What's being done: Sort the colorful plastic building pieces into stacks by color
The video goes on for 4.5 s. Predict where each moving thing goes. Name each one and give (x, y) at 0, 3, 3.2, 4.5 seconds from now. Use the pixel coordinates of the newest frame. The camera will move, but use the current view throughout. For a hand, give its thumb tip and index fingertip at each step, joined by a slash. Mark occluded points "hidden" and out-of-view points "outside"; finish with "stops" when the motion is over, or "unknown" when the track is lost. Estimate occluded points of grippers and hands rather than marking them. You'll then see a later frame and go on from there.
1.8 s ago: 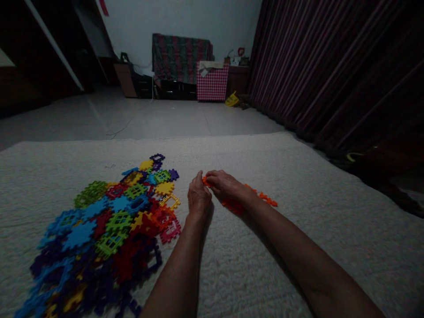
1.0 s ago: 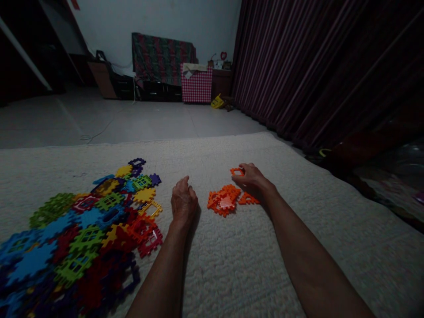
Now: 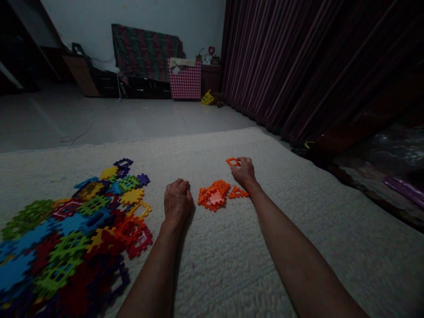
solid orange square piece: (215, 198) (241, 177) (239, 168) (233, 162)
right hand: (234, 166)/(235, 160) (247, 183)/(239, 176) (241, 174)/(237, 165) (229, 180)/(225, 178)

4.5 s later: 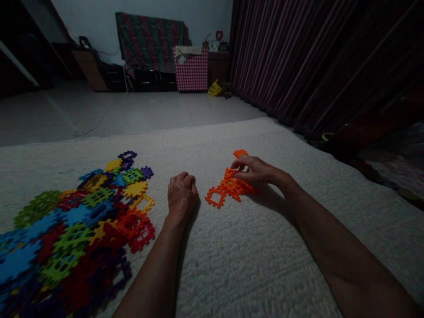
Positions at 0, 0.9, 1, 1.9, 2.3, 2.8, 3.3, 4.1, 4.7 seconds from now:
orange square lattice piece: (231, 185) (229, 185) (229, 185) (249, 162) (243, 152) (242, 154) stops

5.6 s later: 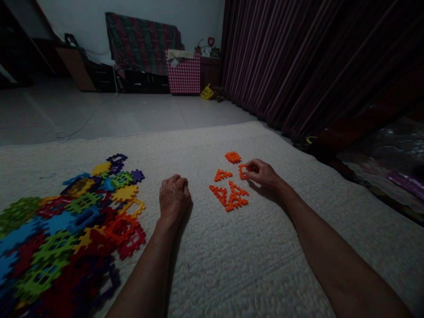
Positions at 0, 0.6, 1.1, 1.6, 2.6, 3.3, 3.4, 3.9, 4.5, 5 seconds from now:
orange square frame piece: (226, 175) (238, 160) (232, 156) stops
orange triangle piece: (222, 176) (222, 176) (222, 176) (222, 174) (238, 157) (234, 159) (232, 158) (225, 160) (242, 157) (238, 160)

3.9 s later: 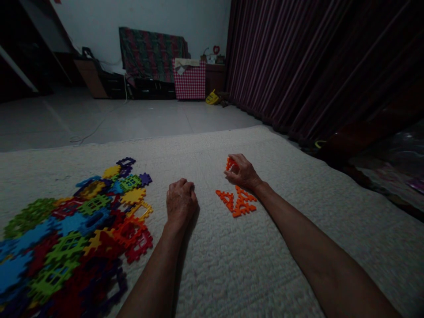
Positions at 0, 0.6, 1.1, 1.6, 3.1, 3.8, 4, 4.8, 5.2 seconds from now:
orange triangle piece: (231, 164) (249, 161) (245, 165) (245, 167) (245, 167) hidden hidden hidden hidden
orange triangle piece: (244, 194) (244, 194) (244, 194) (244, 194) (257, 189) (247, 167) stops
orange triangle piece: (226, 199) (226, 199) (226, 199) (226, 199) (226, 199) (226, 199) (226, 199) (234, 185) (238, 178)
right hand: (226, 171)/(226, 157) (243, 166)/(246, 153) (239, 170)/(241, 158) (243, 185)/(242, 186) (263, 195)/(254, 184) (242, 172)/(247, 159) (241, 173)/(246, 160) unknown

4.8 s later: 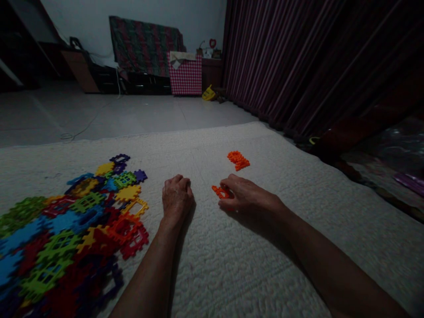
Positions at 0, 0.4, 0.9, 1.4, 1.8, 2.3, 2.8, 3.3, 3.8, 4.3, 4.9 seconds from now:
orange triangle piece: (230, 181) (234, 174) (229, 183) (240, 171) (241, 165) (242, 165) (242, 165) (242, 165) (242, 165) hidden hidden
orange triangle piece: (237, 204) (237, 204) (237, 204) (237, 204) (237, 204) (237, 204) (237, 204) (231, 203) (230, 200) (244, 167) (243, 166)

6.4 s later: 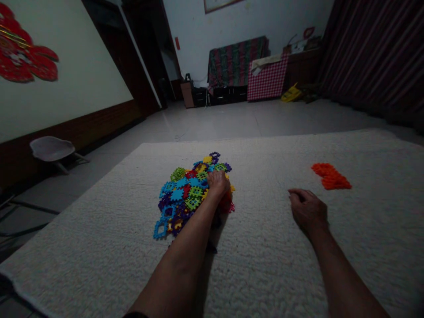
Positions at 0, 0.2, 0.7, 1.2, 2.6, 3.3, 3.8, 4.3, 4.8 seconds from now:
solid yellow square piece: (235, 180) (239, 180) (259, 187) stops
solid yellow square piece: (207, 160) (207, 160) (211, 158) (216, 156) (243, 179) stops
yellow plastic building piece: hidden hidden hidden hidden (237, 172) (249, 188) stops
yellow square frame piece: hidden hidden hidden hidden hidden (189, 170) (187, 170) (247, 184) (255, 206)
left hand: (226, 180)/(225, 177) (239, 182)/(236, 177) (219, 159)/(217, 158) (217, 160)/(214, 157) (240, 170)/(235, 171) (186, 175)/(186, 173) (186, 169)/(183, 169) (234, 169)/(231, 169) (230, 189)/(228, 186)

